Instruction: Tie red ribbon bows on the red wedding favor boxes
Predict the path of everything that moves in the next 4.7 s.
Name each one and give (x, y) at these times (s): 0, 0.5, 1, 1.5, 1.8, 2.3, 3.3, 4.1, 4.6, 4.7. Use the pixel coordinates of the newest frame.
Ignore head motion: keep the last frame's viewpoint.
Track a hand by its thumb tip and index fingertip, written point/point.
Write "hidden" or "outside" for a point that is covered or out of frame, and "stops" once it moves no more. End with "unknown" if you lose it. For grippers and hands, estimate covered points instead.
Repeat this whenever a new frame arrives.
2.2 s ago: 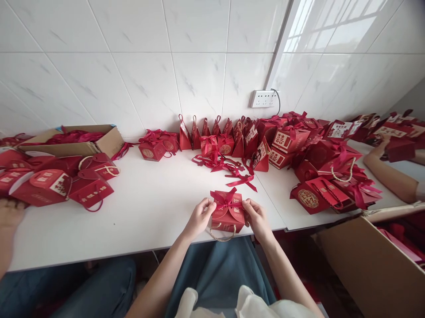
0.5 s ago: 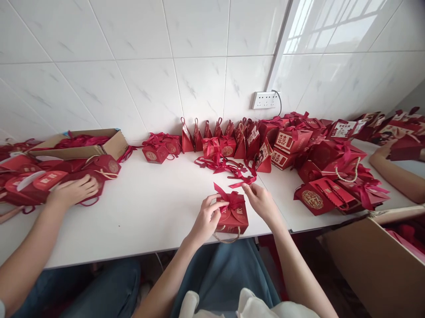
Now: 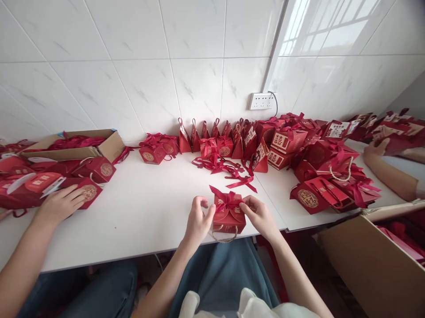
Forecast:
red favor box with gold rope handle and ribbon bow: (228, 214) (228, 214) (228, 214) (228, 213) (228, 214) (228, 213) (228, 212) (212, 212) stops
left hand: (213, 204)/(212, 204) (216, 202)/(209, 213) (216, 202)/(208, 213) (216, 203)/(209, 213) (215, 203)/(209, 214) (217, 203)/(209, 213) (215, 203)/(209, 213) (200, 201)/(198, 194) (206, 204)/(215, 204) (209, 202)/(216, 204)
right hand: (239, 202)/(243, 208) (233, 204)/(238, 206) (238, 205)/(245, 207) (236, 204)/(237, 202) (241, 207)/(240, 210) (242, 196)/(250, 209) (243, 198)/(245, 211) (248, 200)/(247, 217) (226, 212)/(230, 224) (224, 218)/(227, 230)

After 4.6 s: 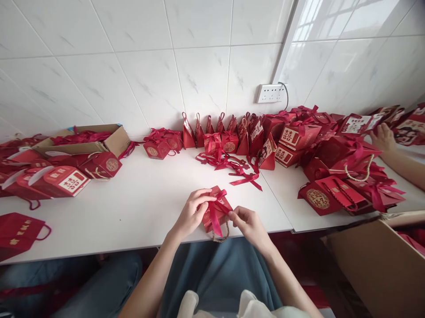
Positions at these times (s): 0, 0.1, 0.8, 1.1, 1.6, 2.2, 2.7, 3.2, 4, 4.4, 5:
red favor box with gold rope handle and ribbon bow: (215, 210) (216, 211) (214, 209) (215, 210) (215, 209) (215, 206) (230, 197) (261, 193) (365, 224) outside hidden
left hand: (207, 200)/(217, 201) (211, 199)/(218, 202) (200, 197)/(199, 194) (204, 206)/(199, 214) (199, 198)/(194, 211) (205, 204)/(199, 207) (197, 206)/(195, 213) (250, 202)/(250, 202) (301, 187)/(294, 192) (289, 196)/(288, 197) (281, 194)/(280, 195)
right hand: (228, 209)/(232, 222) (226, 216)/(229, 228) (242, 204)/(246, 221) (223, 189)/(235, 201) (230, 194)/(235, 206) (224, 224)/(224, 184) (232, 217)/(245, 178) (257, 212)/(290, 174) (350, 241)/outside unknown

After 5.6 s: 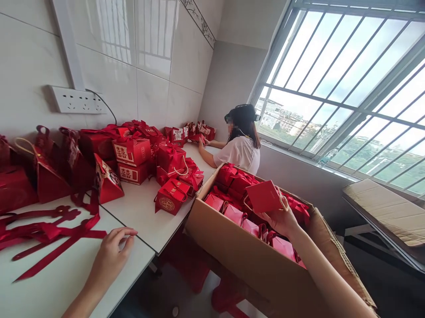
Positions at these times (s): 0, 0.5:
red favor box with gold rope handle and ribbon bow: (264, 197) (249, 193)
right hand: (276, 194)/(262, 196) (267, 192)/(252, 191)

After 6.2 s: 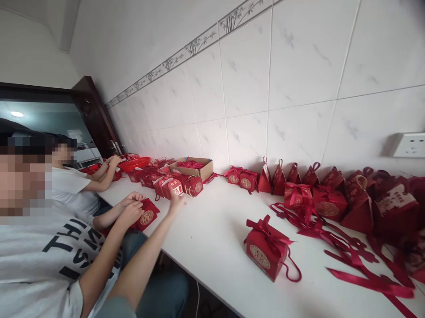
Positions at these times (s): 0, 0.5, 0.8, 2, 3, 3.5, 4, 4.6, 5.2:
red favor box with round gold emblem, red cord handles and ribbon: (266, 249) (266, 249) (266, 249) (276, 245) (286, 228) (291, 231) (296, 236) (294, 224) (279, 232)

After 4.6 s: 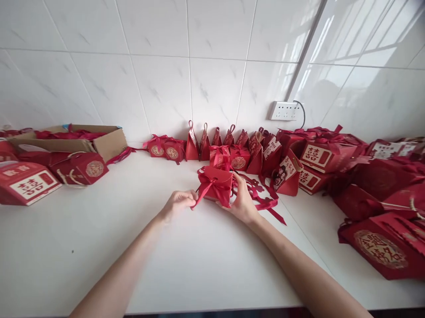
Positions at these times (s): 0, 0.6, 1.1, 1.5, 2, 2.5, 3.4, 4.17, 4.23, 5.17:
red favor box with round gold emblem, red cord handles and ribbon: (216, 185) (203, 198) (201, 201) (203, 201) (206, 200) (206, 200) (208, 201) (207, 217) (207, 218) (224, 225)
left hand: (196, 205)/(192, 212) (202, 201)/(194, 177) (195, 195)/(196, 181) (190, 189)/(182, 184) (174, 179)/(166, 191) (137, 178)/(133, 190) (194, 189)/(186, 202) (192, 202)/(178, 207) (192, 202)/(178, 208) (199, 216)/(191, 220)
right hand: (217, 202)/(231, 172) (212, 223)/(217, 180) (215, 205)/(222, 212) (222, 200)/(226, 210) (246, 180)/(240, 191) (268, 179)/(272, 186) (227, 192)/(230, 203) (233, 205)/(242, 211) (233, 204)/(241, 212) unknown

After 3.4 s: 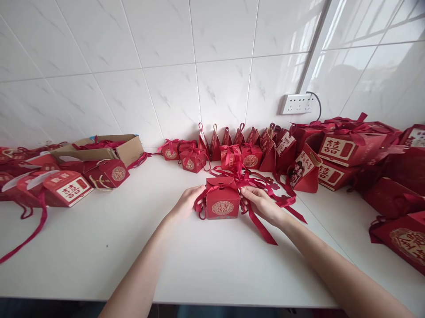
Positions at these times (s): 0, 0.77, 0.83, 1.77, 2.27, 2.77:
red favor box with round gold emblem, red cord handles and ribbon: (222, 200) (222, 215) (223, 217) (237, 224) (234, 220) (230, 226)
left hand: (208, 188)/(201, 200) (207, 200)/(195, 206) (208, 200)/(194, 206) (216, 214)/(208, 218) (216, 201)/(210, 208) (229, 207)/(231, 203)
right hand: (241, 190)/(245, 201) (248, 202)/(258, 208) (248, 202)/(257, 209) unknown

